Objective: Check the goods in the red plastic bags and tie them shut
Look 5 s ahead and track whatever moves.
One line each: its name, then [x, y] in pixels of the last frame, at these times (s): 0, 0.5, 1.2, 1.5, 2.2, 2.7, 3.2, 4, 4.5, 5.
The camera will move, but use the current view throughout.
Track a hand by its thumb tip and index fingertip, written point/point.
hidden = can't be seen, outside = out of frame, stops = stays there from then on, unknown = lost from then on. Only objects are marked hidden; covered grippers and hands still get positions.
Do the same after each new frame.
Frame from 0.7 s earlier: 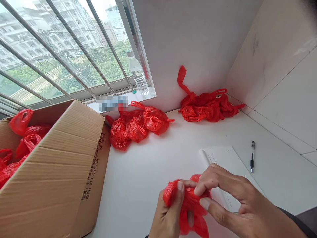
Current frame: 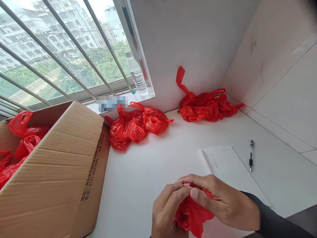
filled red plastic bag: [192, 210] [185, 202] [186, 194] [185, 193] [180, 189] [171, 192] [130, 173] [121, 162] [122, 158] [122, 158]
left hand: [188, 200]/[197, 197] [178, 198]/[181, 198] [174, 201]/[178, 180] [167, 201]/[174, 183] [152, 192]/[158, 190] [158, 183]/[159, 179] [124, 165]/[122, 164] [124, 153]/[118, 150] [136, 156]/[120, 151] [147, 164]/[144, 158]
right hand: [190, 190]/[175, 188] [190, 183]/[191, 191] [197, 180]/[200, 188] [201, 177]/[203, 186] [210, 175]/[212, 184] [190, 204]/[186, 196] [184, 210]/[178, 197] unknown

